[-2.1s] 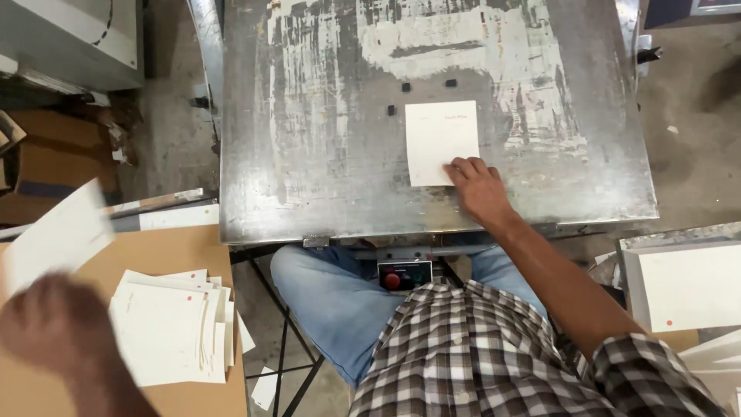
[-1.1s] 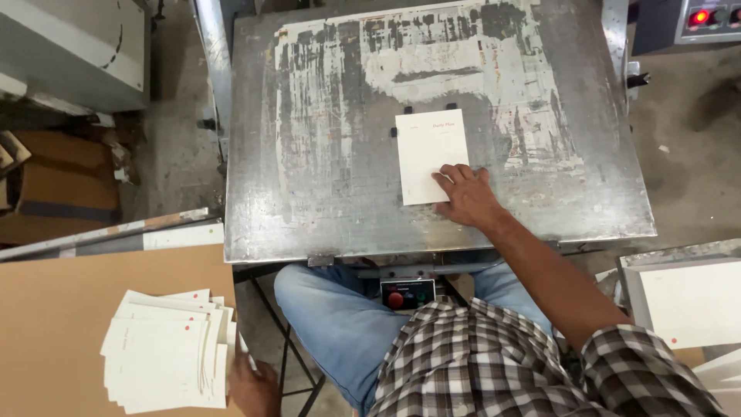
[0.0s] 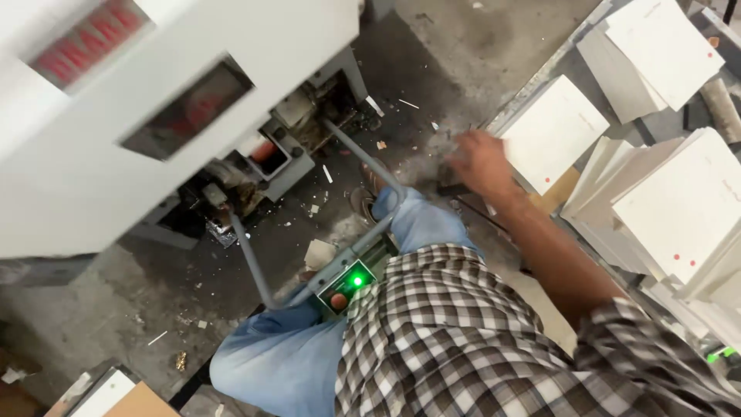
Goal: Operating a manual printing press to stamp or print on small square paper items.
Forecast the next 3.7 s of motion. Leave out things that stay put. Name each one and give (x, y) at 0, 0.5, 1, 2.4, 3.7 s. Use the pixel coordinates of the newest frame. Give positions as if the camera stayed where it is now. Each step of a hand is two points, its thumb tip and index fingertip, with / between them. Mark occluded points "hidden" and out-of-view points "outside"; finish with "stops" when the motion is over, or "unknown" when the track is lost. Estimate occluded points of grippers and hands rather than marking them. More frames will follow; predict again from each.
white printed paper card: hidden hidden hidden (38, 398) outside
white printed paper card: (556, 133) (553, 129) (549, 134) (286, 184) (259, 188)
right hand: (449, 159)/(457, 138) (521, 178)/(536, 148) (525, 179)/(530, 154) (332, 202)/(310, 190) (305, 220)/(282, 198)

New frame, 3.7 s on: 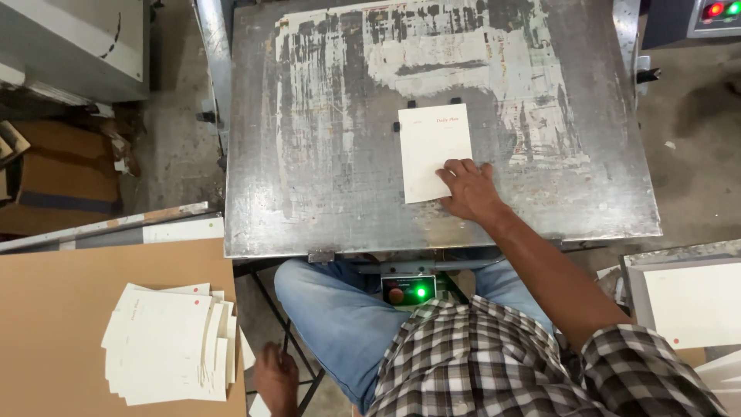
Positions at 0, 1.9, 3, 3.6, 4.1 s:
white printed paper card: (437, 152) hidden (451, 160) (61, 323) (146, 357)
white printed paper card: (697, 306) (733, 310) (693, 187) (436, 155) (430, 155)
left hand: (282, 353)/(277, 345) (273, 276)/(271, 275) (423, 183)/(430, 174) (104, 354)/(112, 356) (188, 349)/(180, 347)
right hand: (445, 202)/(442, 172) (655, 328)/(676, 311) (709, 225)/(696, 222) (458, 199)/(443, 179) (454, 195)/(441, 180)

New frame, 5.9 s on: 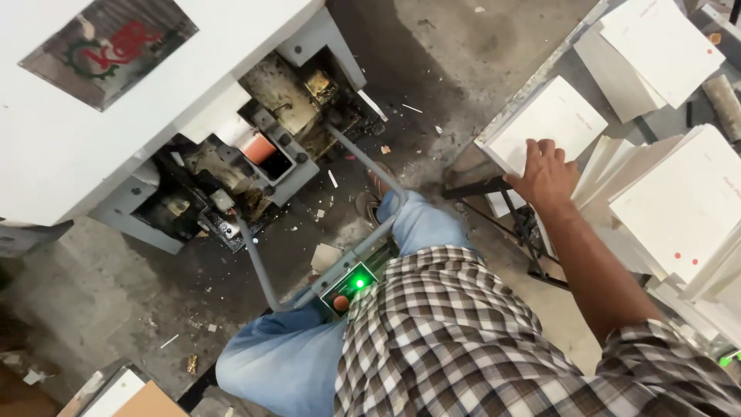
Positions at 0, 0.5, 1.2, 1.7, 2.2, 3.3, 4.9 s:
white printed paper card: hidden hidden (229, 162) (234, 204) outside outside outside
white printed paper card: (549, 127) (553, 133) (565, 127) (485, 53) (268, 182) (260, 192) hidden
white printed paper card: hidden hidden hidden (538, 149) (538, 149) (538, 149) (551, 125)
right hand: (508, 178)/(530, 141) (524, 178)/(531, 152) (555, 163)/(550, 153) (511, 90)/(512, 80) (322, 204)/(298, 195) (298, 225)/(282, 195) (525, 174)/(533, 146)

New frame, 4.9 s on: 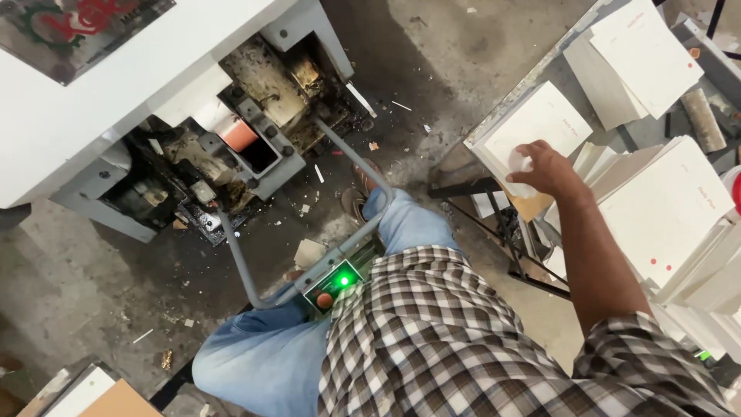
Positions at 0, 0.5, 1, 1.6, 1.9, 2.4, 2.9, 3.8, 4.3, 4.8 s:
white printed paper card: hidden hidden (214, 186) (90, 304) outside outside outside stops
white printed paper card: (536, 133) (538, 138) (552, 133) (344, 83) (251, 189) (222, 193) (231, 196) hidden hidden hidden
right hand: (509, 180)/(518, 153) (514, 181)/(520, 153) (544, 169)/(538, 157) (398, 130)/(390, 116) (317, 202)/(290, 194) (290, 198)/(265, 194) (291, 218)/(268, 195) (323, 168)/(319, 147) (499, 187)/(518, 156) (514, 185)/(518, 159)

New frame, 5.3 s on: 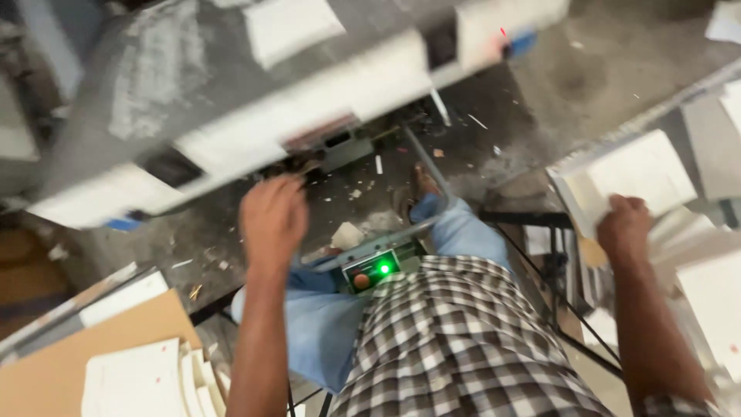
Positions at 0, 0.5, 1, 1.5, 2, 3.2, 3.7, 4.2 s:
white printed paper card: (292, 25) (324, 133) (58, 248) outside outside stops
white printed paper card: (640, 176) (664, 132) (356, 138) (318, 138) (324, 143) hidden hidden hidden
white printed paper card: hidden (607, 186) (607, 186) (607, 186) (607, 186) (607, 186) (625, 171) (618, 175)
left hand: (298, 196)/(298, 182) (340, 184)/(344, 176) (87, 287)/(85, 292) outside (208, 405)/(197, 405) unknown
right hand: (614, 213)/(609, 204) (661, 159)/(672, 147) (397, 171)/(372, 154) (360, 171)/(336, 158) (354, 181)/(338, 159) (418, 150)/(421, 132) (576, 214)/(601, 188) (584, 218)/(590, 195)

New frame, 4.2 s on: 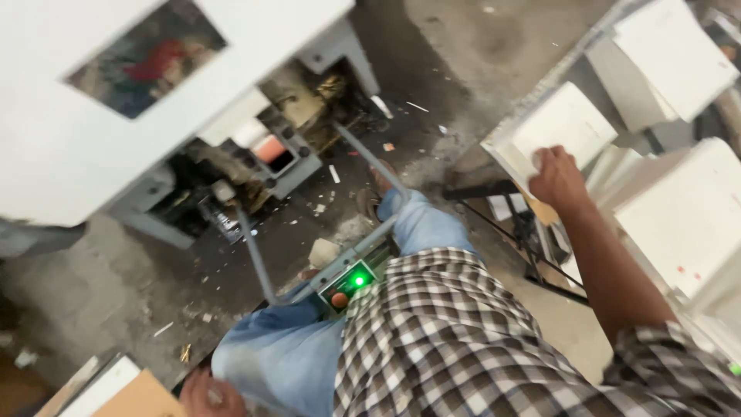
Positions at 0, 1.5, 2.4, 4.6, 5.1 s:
white printed paper card: (556, 133) (259, 172) (256, 178) hidden (220, 113)
white printed paper card: hidden (519, 162) (519, 162) (566, 135) (575, 139)
left hand: (209, 376)/(204, 370) outside outside (204, 375)/(197, 370) (276, 206)/(269, 194)
right hand: (537, 180)/(537, 157) (317, 192)/(292, 184) (306, 208)/(284, 182) (536, 183)/(543, 157) (555, 182)/(554, 166)

